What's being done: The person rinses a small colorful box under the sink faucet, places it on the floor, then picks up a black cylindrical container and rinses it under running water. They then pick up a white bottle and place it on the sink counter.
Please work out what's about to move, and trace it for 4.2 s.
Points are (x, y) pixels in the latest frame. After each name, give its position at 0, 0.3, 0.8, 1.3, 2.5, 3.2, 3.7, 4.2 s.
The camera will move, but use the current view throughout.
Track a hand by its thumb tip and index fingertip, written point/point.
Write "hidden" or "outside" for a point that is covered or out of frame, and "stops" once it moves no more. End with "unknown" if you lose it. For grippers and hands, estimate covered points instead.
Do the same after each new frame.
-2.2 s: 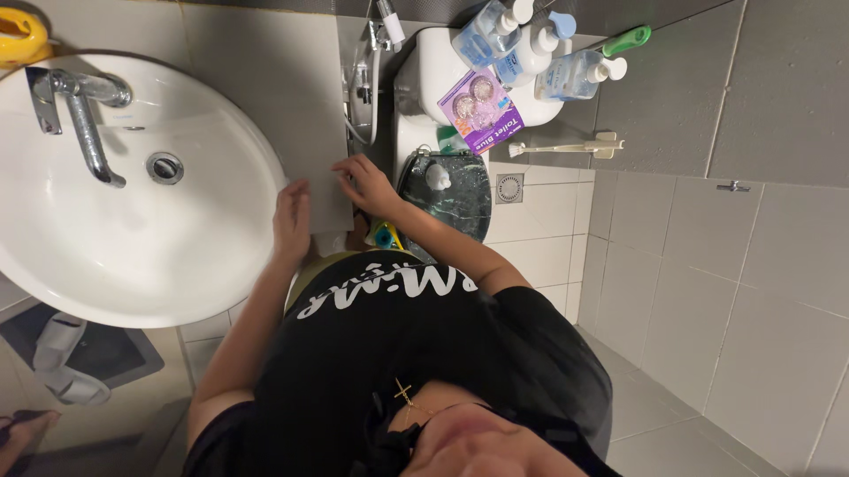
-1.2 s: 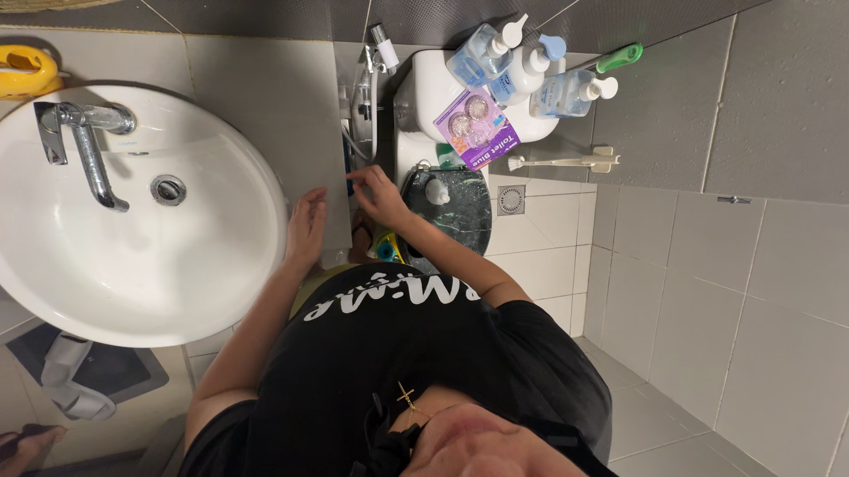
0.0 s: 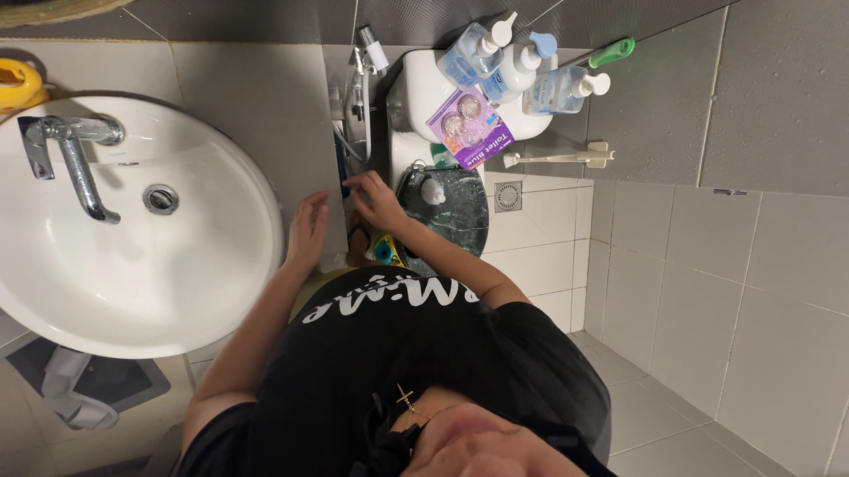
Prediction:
left hand: (323, 207)/(324, 195) (325, 206)/(324, 193) (327, 204)/(326, 191) (319, 202)/(319, 189) (246, 269)/(245, 253) (235, 273)/(235, 257) (230, 273)/(231, 257) (227, 271)/(227, 255)
right hand: (354, 192)/(348, 182) (354, 193)/(347, 183) (354, 191)/(346, 182) (344, 190)/(336, 184) (272, 251)/(249, 257) (255, 264)/(236, 262) (253, 257)/(235, 259) (251, 251)/(234, 258)

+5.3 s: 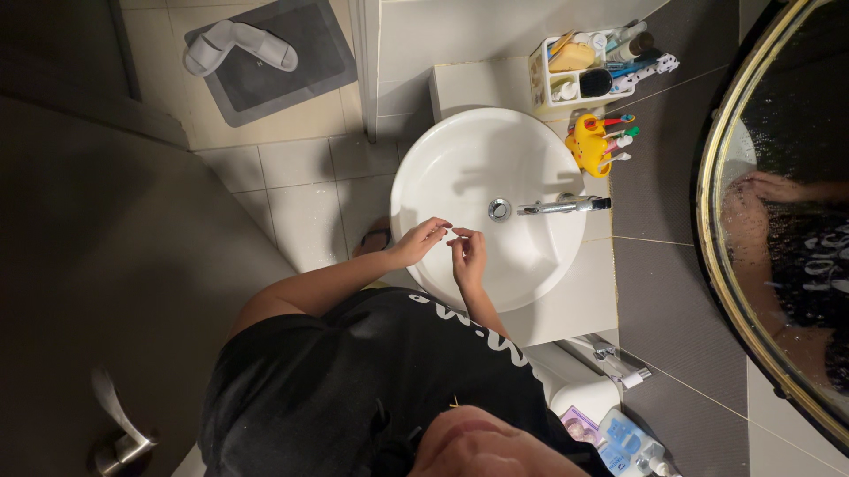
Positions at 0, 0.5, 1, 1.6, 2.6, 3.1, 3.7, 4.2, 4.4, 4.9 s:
left hand: (443, 231)/(448, 225) (443, 233)/(449, 228) (443, 236)/(449, 232) (441, 237)/(447, 233) (435, 241)/(443, 239) (434, 246)/(441, 244) (433, 258)/(441, 255) (485, 258)/(489, 258) (499, 264)/(502, 264) (505, 276)/(506, 278)
right hand: (459, 239)/(458, 233) (458, 242)/(457, 235) (457, 244)/(457, 237) (457, 248)/(456, 241) (455, 254)/(453, 248) (452, 260)/(452, 254) (453, 271)/(454, 263) (498, 278)/(500, 269) (505, 286)/(509, 278) (511, 308)/(515, 297)

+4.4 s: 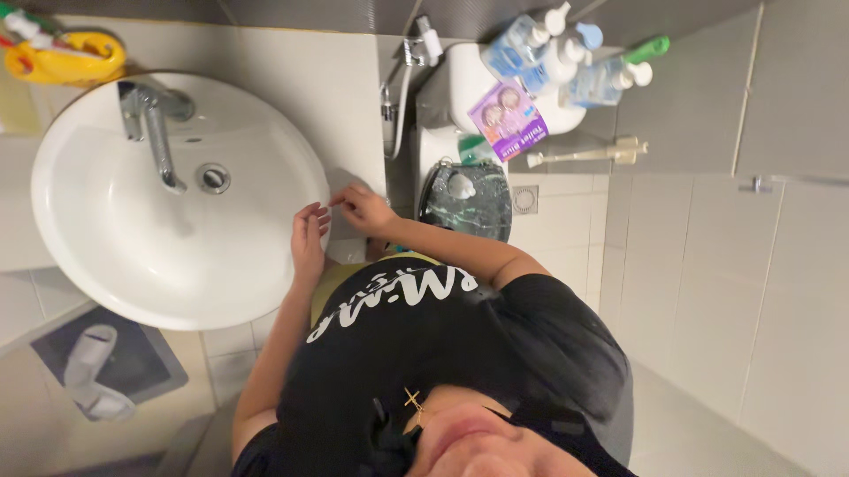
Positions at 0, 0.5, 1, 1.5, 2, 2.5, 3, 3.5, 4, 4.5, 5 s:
black cylindrical cup: hidden (483, 198) (483, 198) (483, 198) (483, 198) (469, 192) (458, 197) (414, 169) (226, 152) (194, 144) (204, 138)
chrome faucet lever handle: (130, 111) (130, 111) (130, 111) (130, 111) (130, 111) (130, 111) (130, 111) (130, 111) (130, 111) (167, 40) (179, 50)
left hand: (313, 218)/(317, 205) (332, 207)/(339, 199) (334, 206)/(341, 200) (342, 208)/(350, 205) (347, 213)/(355, 208) (349, 210)/(355, 205) (345, 211)/(351, 206) (334, 192)/(330, 176) (250, 189)/(224, 156) (197, 151)/(205, 144) (211, 138)/(219, 131)
right hand: (346, 207)/(336, 202) (376, 204)/(362, 198) (384, 222)/(373, 209) (393, 231)/(390, 222) (406, 236)/(409, 234) (446, 191)/(452, 197) (437, 213)/(435, 215) (418, 179)/(424, 176) (231, 133)/(233, 100) (161, 61)/(170, 19) (187, 72)/(178, 36)

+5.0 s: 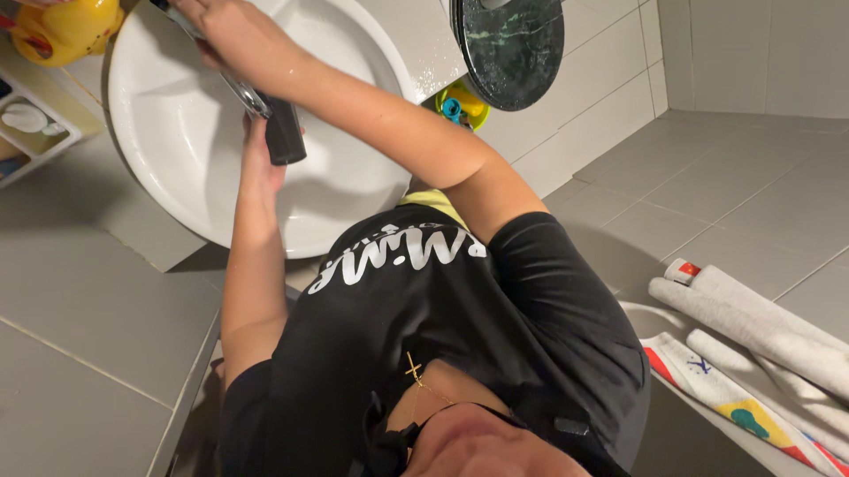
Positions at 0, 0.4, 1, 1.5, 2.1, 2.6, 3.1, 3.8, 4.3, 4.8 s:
black cylindrical cup: (281, 129) (281, 108) (305, 134) (298, 97) (304, 97) (305, 108) (303, 103) (299, 107) (303, 109) (297, 100)
chrome faucet lever handle: (179, 16) (221, 17) stops
left hand: (259, 110)/(258, 95) (256, 102)/(262, 91) (279, 107)/(277, 108) (283, 106)/(282, 88) (335, 144)/(322, 122) (340, 130)/(324, 102) (337, 132)/(324, 102) (343, 127)/(324, 94) (339, 153)/(322, 114) (278, 136)/(285, 156)
right hand: (203, 42)/outside (271, 45)/(261, 25) (283, 111)/(282, 138) (302, 125)/(291, 56) (284, 78)/(300, 73) (277, 97)/(297, 75) (285, 91)/(308, 81) (282, 107)/(300, 73) (288, 98)/(316, 80) (309, 74)/(313, 71)

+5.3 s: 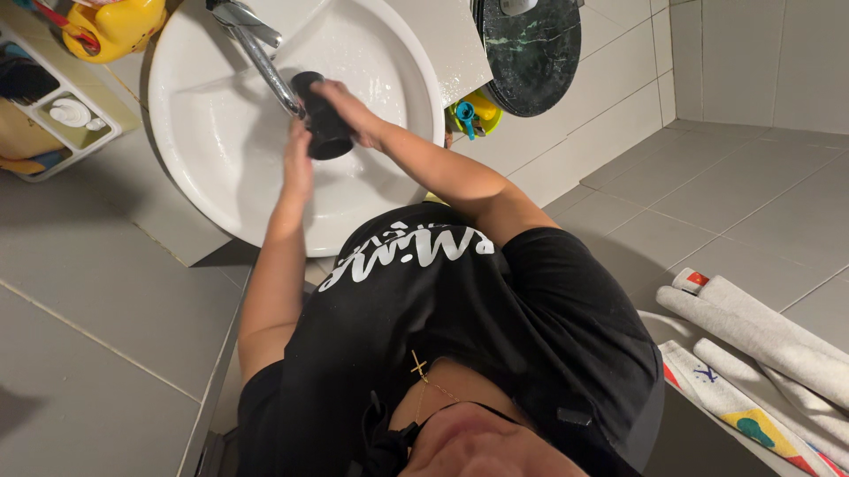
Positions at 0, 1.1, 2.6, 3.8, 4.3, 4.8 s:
black cylindrical cup: (321, 115) (336, 136) (314, 111) (330, 108) (326, 97) (331, 94)
left hand: (301, 132)/(300, 110) (308, 102)/(308, 106) (279, 103)/(289, 92) (312, 144)/(306, 113) (293, 121)/(304, 119) (310, 135)/(304, 116)
right hand: (316, 85)/(316, 86) (315, 108)/(312, 87) (313, 116)/(323, 68) (328, 84)/(336, 79) (333, 84)/(343, 64) (340, 81)/(345, 65)

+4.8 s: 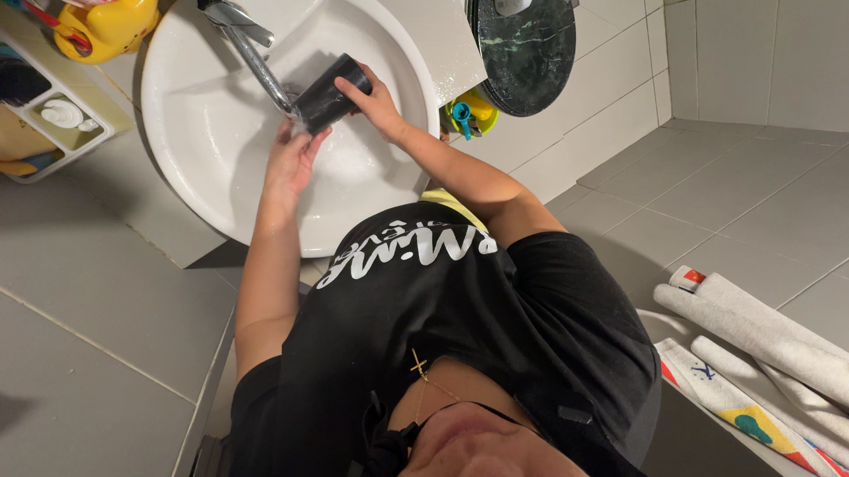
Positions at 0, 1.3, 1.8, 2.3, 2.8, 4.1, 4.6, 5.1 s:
black cylindrical cup: (330, 94) (312, 116) (354, 144) (352, 88) (324, 119) (346, 36) hidden hidden
left hand: (310, 135)/(304, 117) (276, 111)/(288, 102) (300, 96)/(307, 89) (285, 83)/(288, 103) (309, 120)/(307, 90) (295, 104)/(300, 113) (320, 133)/(311, 96) (311, 111)/(322, 128)
right hand: (340, 81)/(345, 66) (315, 149)/(312, 92) (330, 128)/(350, 138) (358, 122)/(349, 55) (333, 150)/(319, 92) (335, 50)/outside unknown

